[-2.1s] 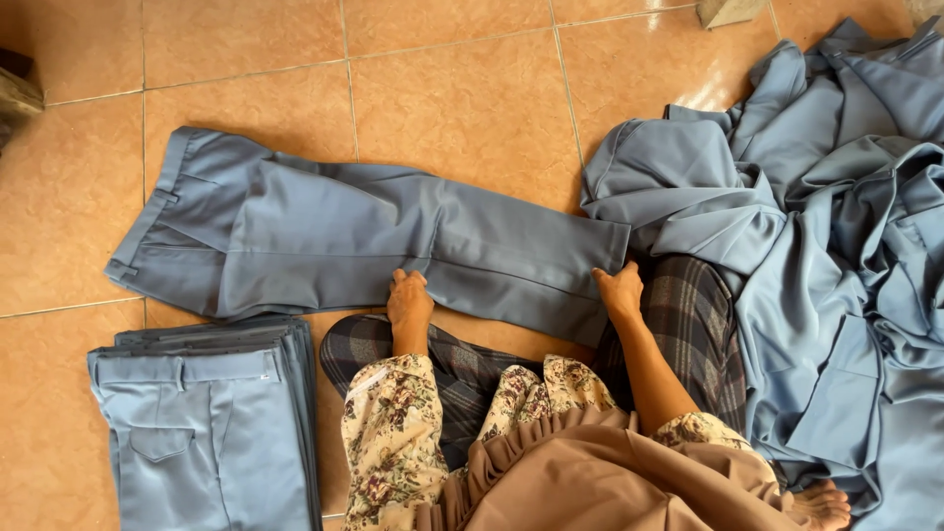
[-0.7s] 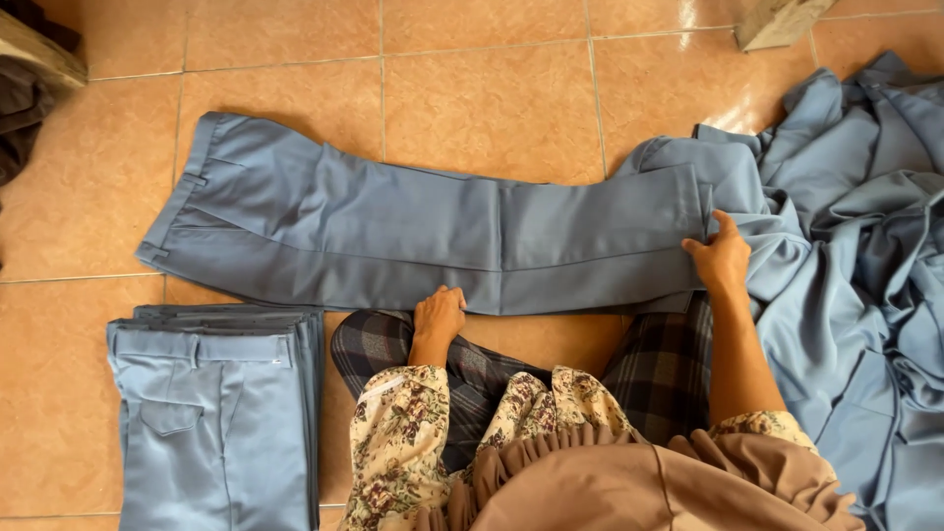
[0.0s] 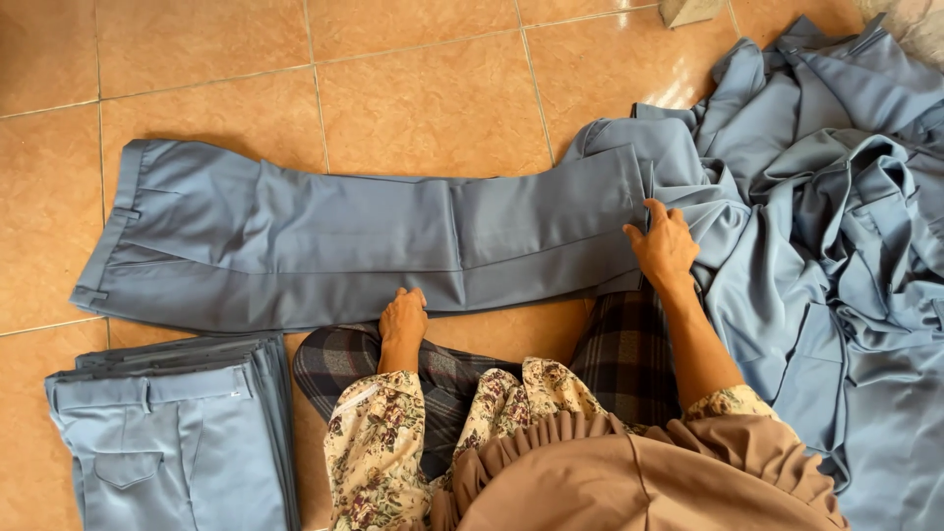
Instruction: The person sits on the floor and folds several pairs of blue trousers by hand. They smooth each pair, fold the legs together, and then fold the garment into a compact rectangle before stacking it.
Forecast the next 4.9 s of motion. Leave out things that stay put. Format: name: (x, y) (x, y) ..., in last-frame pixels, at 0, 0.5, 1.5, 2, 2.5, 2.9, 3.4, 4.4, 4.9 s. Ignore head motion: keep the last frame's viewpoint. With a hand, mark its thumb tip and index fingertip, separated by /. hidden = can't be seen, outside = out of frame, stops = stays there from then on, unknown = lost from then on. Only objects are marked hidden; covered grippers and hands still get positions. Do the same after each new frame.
blue trousers: (372, 245) (373, 244) (443, 240) (367, 239) (366, 238) (426, 224) (454, 231) (461, 222) (455, 226)
left hand: (419, 313)/(422, 309) (419, 312)/(420, 310) (543, 330)/(523, 271) (561, 351)/(549, 319) (392, 287)/(377, 266) (445, 288)/(437, 251) (559, 329)/(551, 315) (384, 258)/(373, 261) (392, 285)/(358, 282)
right hand: (628, 229)/(649, 205) (642, 231)/(658, 236) (690, 178)/(704, 144) (449, 206)/(454, 167) (535, 272)/(553, 251) (570, 224)/(575, 180) (437, 212)/(431, 170) (510, 275)/(506, 236) (509, 280)/(502, 242)

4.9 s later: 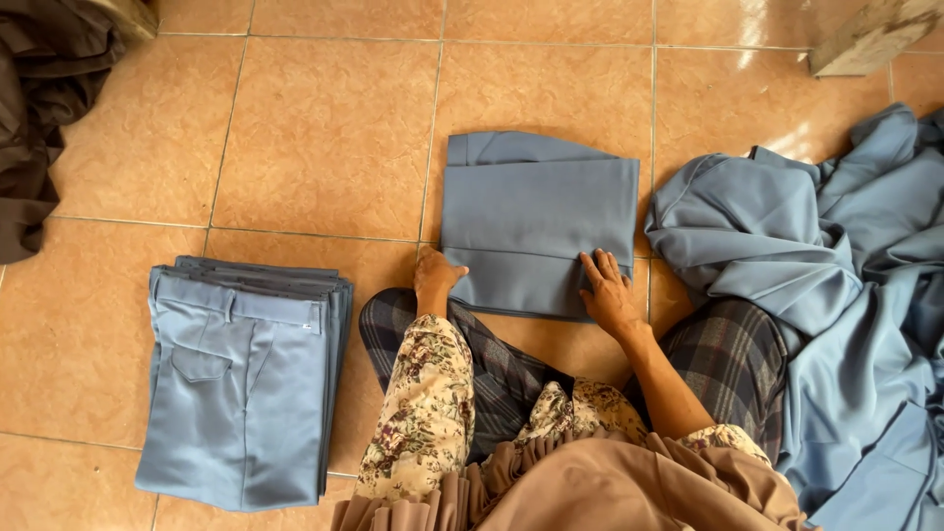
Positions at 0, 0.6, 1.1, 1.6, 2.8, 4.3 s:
blue trousers: (540, 229) (517, 228) (515, 212) (538, 228) (198, 341) (207, 415)
left hand: (464, 269)/(432, 259) (470, 247)/(464, 244) (574, 200)/(559, 171) (517, 285)/(520, 305) (161, 460)/(134, 456) (319, 331)/(270, 323)
right hand: (581, 294)/(583, 255) (559, 325)/(556, 274) (545, 296)/(531, 296) (562, 287)/(550, 286) (297, 219)/(326, 183) (336, 324)/(307, 286)

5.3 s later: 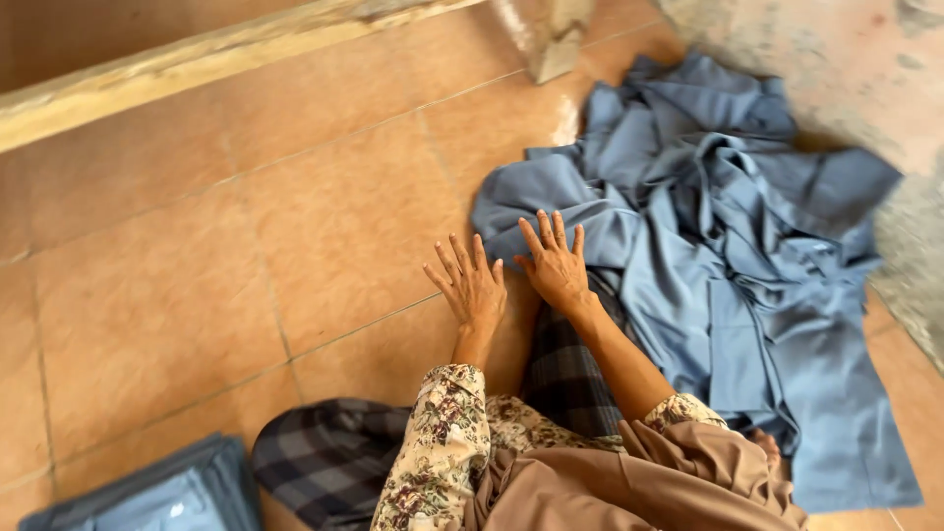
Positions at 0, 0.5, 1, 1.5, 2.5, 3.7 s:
blue trousers: hidden hidden (766, 222) (790, 222) (736, 243) (701, 244)
left hand: (498, 263)/(474, 239) (674, 272)/(664, 239) (704, 280)/(699, 252) (767, 269)/(735, 217) (641, 278)/(620, 278) (549, 225)/(548, 196)
right hand: (516, 259)/(521, 221) (704, 255)/(728, 227) (809, 243)/(817, 227) (767, 259)/(774, 249) (668, 193)/(671, 176) (684, 316)/(690, 304)

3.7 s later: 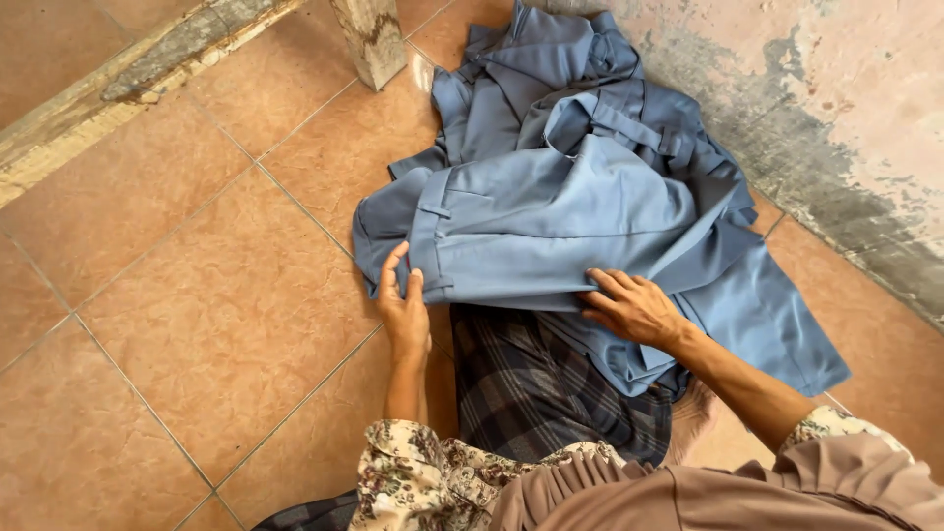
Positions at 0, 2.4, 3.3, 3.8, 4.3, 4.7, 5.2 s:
blue trousers: (575, 233) (241, 454) (205, 459) (196, 471) (199, 459) (185, 470) (202, 463)
left hand: (416, 271)/(403, 243) outside (178, 511)/(200, 516) outside/(193, 524) (195, 485)/(221, 478) outside/(177, 515) (171, 530)/(198, 517)
right hand: (583, 312)/(586, 296) (360, 416)/(322, 423) (384, 307)/(371, 307) (398, 413)/(390, 387) (414, 365)/(440, 335) (401, 317)/(399, 291) (413, 353)/(422, 330)

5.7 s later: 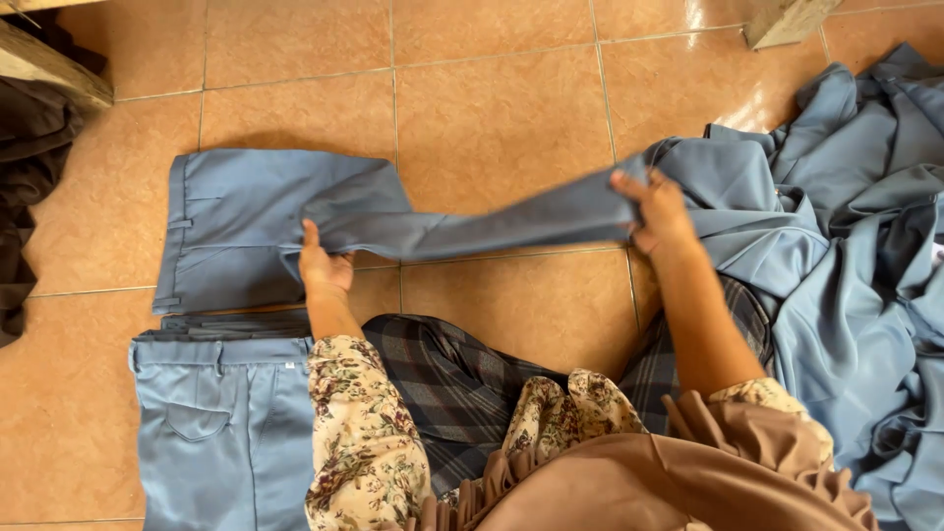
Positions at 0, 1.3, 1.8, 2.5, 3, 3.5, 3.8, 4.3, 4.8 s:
blue trousers: (386, 224) (443, 219) (434, 222) (451, 237) (443, 240) (478, 223) (545, 227) (522, 244) (527, 246)
left hand: (305, 216)/(322, 224) (501, 279)/(495, 279) (501, 291)/(497, 283) (602, 350)/(603, 311) (535, 305)/(529, 288) (498, 306)/(488, 258) (632, 324)/(600, 285) (609, 367)/(600, 359) (439, 277)/(426, 259)
right hand: (614, 178)/(624, 179) (702, 203)/(709, 203) (676, 208)/(697, 204) (564, 187)/(581, 170) (601, 251)/(620, 236) (618, 229)/(622, 197) (599, 187)/(611, 151) (528, 272)/(536, 242) (601, 286)/(613, 259)

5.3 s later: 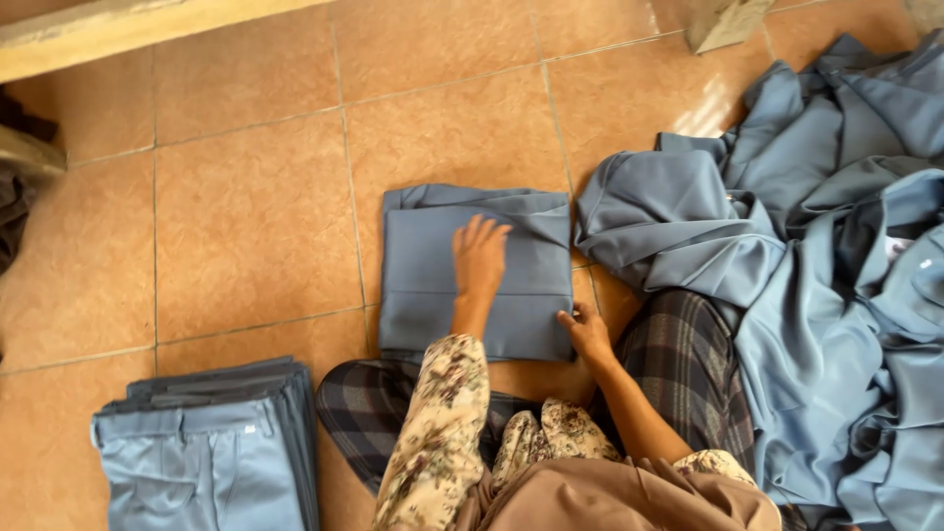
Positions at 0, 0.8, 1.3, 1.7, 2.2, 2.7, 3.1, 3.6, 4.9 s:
blue trousers: (475, 276) (475, 268) (489, 269) (492, 262) (496, 267) (436, 307) (476, 270) (477, 272) outside
left hand: (499, 237)/(505, 229) (566, 213)/(558, 213) (523, 155)/(516, 159) (431, 250)/(392, 237) (438, 299)/(399, 298) (436, 269)/(373, 260) (469, 301)/(436, 298) (496, 335)/(473, 339) outside
right hand: (559, 311)/(569, 302) (556, 311)/(562, 306) (552, 318)/(562, 314) (560, 312)/(572, 284) (534, 352)/(547, 291) (510, 351)/(510, 353) (534, 339)/(546, 314) (531, 337)/(538, 315) (241, 459)/(228, 424)

